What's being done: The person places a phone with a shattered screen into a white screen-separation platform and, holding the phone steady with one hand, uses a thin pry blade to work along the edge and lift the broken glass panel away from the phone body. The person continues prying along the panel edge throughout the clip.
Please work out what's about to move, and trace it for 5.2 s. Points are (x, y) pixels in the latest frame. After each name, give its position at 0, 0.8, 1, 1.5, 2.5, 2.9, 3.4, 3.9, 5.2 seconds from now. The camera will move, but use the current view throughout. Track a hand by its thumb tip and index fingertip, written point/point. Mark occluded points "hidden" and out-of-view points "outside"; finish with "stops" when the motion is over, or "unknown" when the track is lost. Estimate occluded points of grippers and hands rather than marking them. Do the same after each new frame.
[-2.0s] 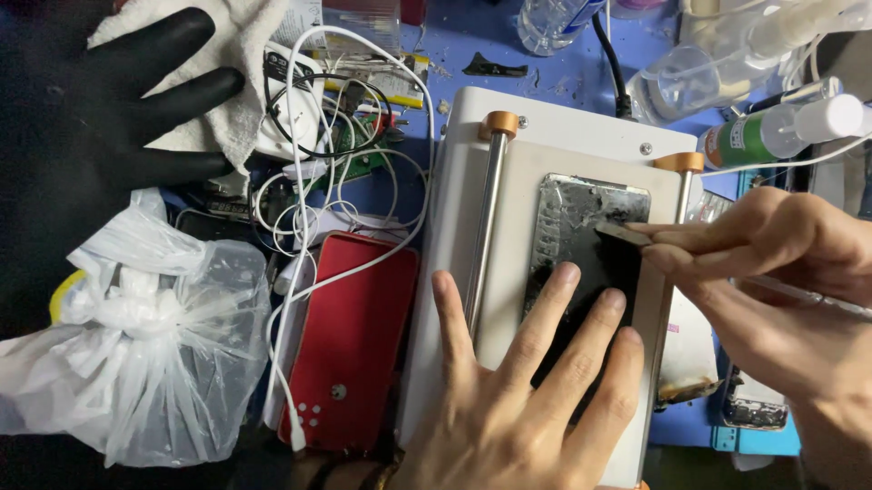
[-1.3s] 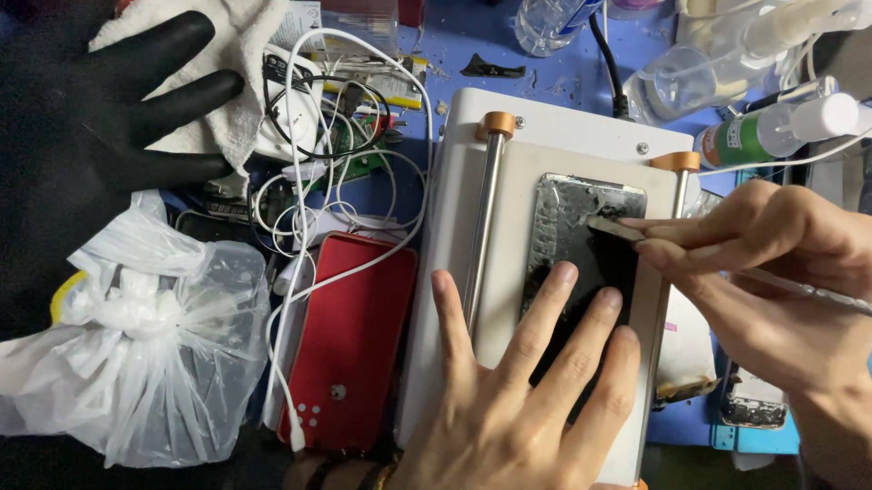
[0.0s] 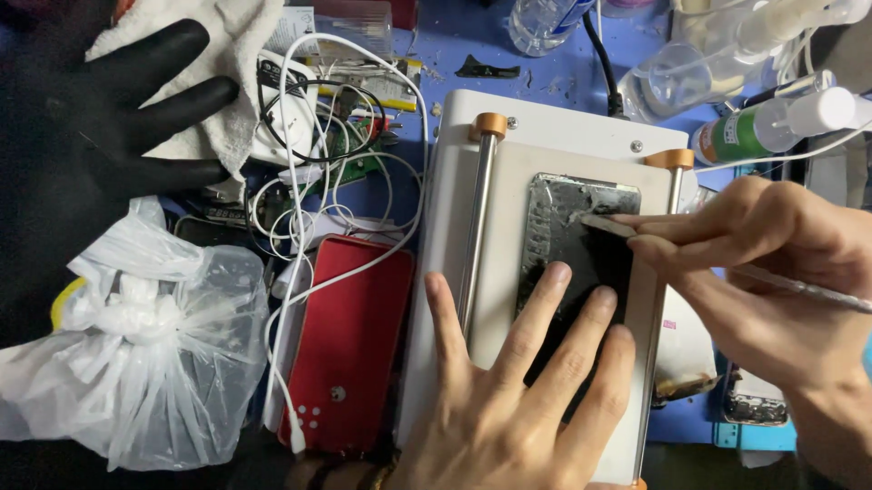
thin metal pry blade: (764, 275) (764, 270) (755, 267) (759, 261) (772, 263) (775, 266) (766, 265) (765, 264) (766, 257)
left hand: (625, 422)/(611, 341) (614, 401)/(611, 342) stops
right hand: (649, 242)/(705, 265) (656, 242)/(708, 258) (654, 240)/(713, 253) (653, 233)/(711, 250) (666, 230)/(727, 248) (664, 235)/(719, 246) (653, 234)/(711, 252) (658, 231)/(713, 246) (655, 224)/(710, 245)

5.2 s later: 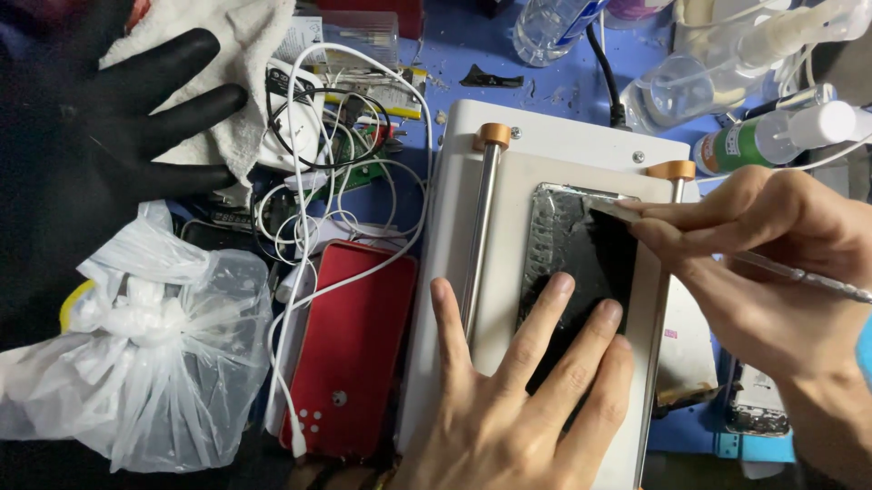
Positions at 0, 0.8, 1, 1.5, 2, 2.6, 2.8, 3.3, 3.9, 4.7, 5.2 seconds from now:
thin metal pry blade: (766, 263) (759, 265) (762, 262) (796, 280) (811, 278) (782, 264) (783, 267) (789, 262) (771, 249) stops
right hand: (656, 230)/(710, 250) (649, 234)/(704, 252) (656, 229)/(720, 249) (660, 248)/(700, 264) (662, 245)/(703, 262) (658, 230)/(718, 252) (658, 231)/(717, 253) (659, 227)/(709, 251) (657, 217)/(714, 239) (650, 215)/(722, 237) (657, 217)/(731, 240)

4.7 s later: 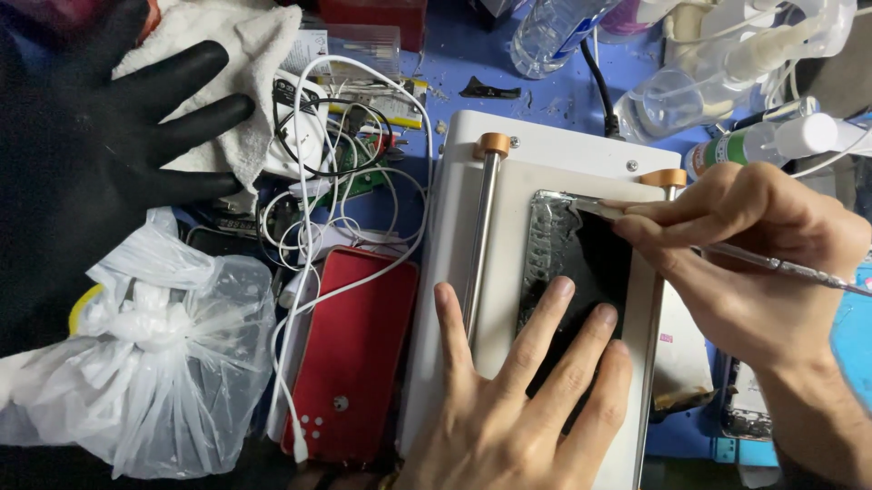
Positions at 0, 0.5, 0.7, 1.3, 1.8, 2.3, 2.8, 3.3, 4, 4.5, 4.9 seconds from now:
right hand: (642, 227)/(710, 247) (648, 229)/(717, 250) (646, 226)/(700, 253) (646, 231)/(708, 249) (644, 232)/(711, 252) (647, 231)/(707, 250) (641, 231)/(702, 252) (639, 226)/(698, 247) (641, 229)/(698, 249) (636, 231)/(691, 250) (633, 234)/(676, 244)

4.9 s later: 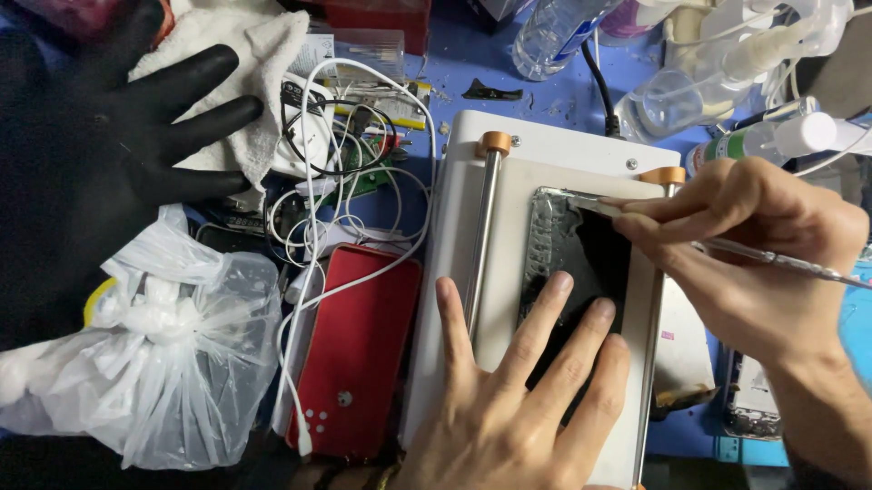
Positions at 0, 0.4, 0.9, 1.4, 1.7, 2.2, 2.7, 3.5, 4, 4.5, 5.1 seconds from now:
thin metal pry blade: (748, 252) (760, 260) (751, 262) (756, 261) (757, 256) (760, 258) (765, 255) (766, 250) (751, 254) (747, 252) (752, 246)
right hand: (635, 229)/(677, 238) (648, 236)/(703, 256) (647, 236)/(701, 253) (647, 238)/(701, 252) (649, 230)/(701, 249) (648, 233)/(701, 249) (652, 231)/(704, 247) (647, 224)/(698, 241) (639, 228)/(687, 244) (636, 224)/(686, 239) (640, 220)/(690, 235)

